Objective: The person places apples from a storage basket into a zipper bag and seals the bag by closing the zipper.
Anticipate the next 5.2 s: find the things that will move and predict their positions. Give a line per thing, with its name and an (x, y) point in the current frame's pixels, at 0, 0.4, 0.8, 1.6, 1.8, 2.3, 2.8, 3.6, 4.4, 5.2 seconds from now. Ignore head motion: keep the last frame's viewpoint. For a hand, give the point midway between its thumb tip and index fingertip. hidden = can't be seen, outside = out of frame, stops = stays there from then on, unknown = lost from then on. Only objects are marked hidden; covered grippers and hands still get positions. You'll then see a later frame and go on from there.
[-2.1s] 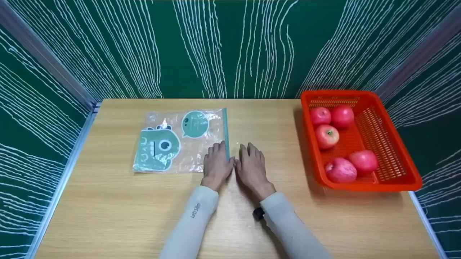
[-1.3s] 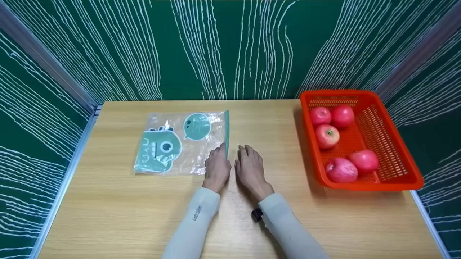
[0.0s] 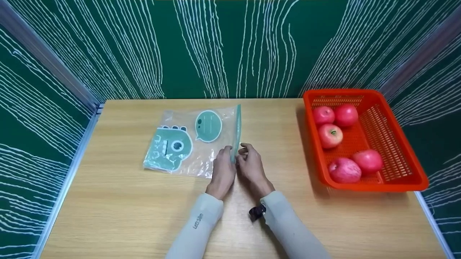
clear zipper bag with green dinosaur print: (194, 142) (196, 143) (197, 145) (201, 144) (203, 143) (205, 141) stops
left hand: (241, 153) (241, 154) (240, 150) (238, 146) (238, 145) (238, 144) (237, 144) (243, 144) stops
right hand: (249, 148) (250, 148) (251, 151) (257, 151) (258, 151) (260, 152) (262, 152) (266, 147) (278, 145) (300, 142)

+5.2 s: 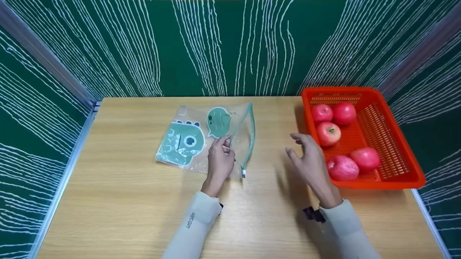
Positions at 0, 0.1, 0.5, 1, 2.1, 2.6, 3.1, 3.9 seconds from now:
right hand: (299, 140) (301, 140) (309, 140) (324, 141) (344, 151) (347, 162) stops

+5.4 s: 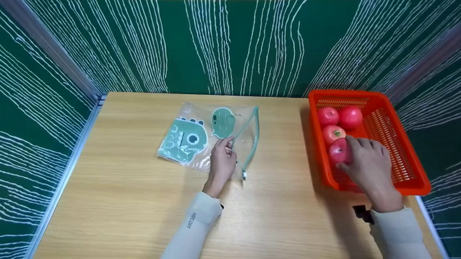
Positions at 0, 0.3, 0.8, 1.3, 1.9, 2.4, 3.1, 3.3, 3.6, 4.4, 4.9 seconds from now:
pinkish-red apple: (341, 152) (336, 147) (327, 143) (307, 142) (285, 146) (271, 146) (260, 146) (257, 146) (253, 146) (247, 146) (244, 144)
right hand: (351, 152) (348, 147) (336, 143) (316, 142) (294, 145) (280, 145) (269, 146) (266, 146) (262, 145) (255, 145) (252, 144)

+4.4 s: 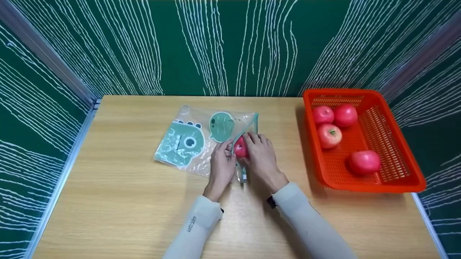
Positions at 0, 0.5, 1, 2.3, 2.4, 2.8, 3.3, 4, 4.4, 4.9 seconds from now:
right hand: (251, 145) (248, 145) (249, 142) (272, 145) (275, 146) (286, 144) (314, 140) (345, 146) (360, 151) (369, 158)

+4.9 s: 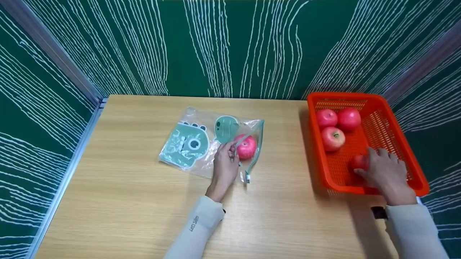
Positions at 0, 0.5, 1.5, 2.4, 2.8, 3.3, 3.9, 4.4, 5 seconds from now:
red apple with stem: (361, 165) (361, 165) (362, 165) (358, 158) (353, 151) (347, 144) (333, 137) (313, 138) (285, 148)

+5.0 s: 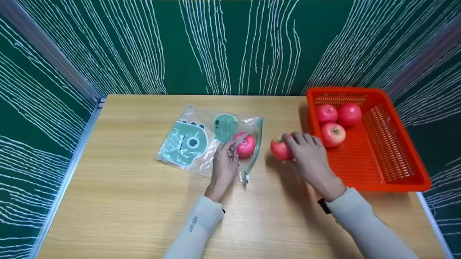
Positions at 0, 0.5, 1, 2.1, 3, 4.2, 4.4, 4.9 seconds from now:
red apple with stem: (282, 148) (268, 151) (261, 150) (250, 150) (242, 146) stops
right hand: (294, 148) (279, 150) (272, 151) (258, 147) (253, 145) (264, 144) (275, 141) (301, 135)

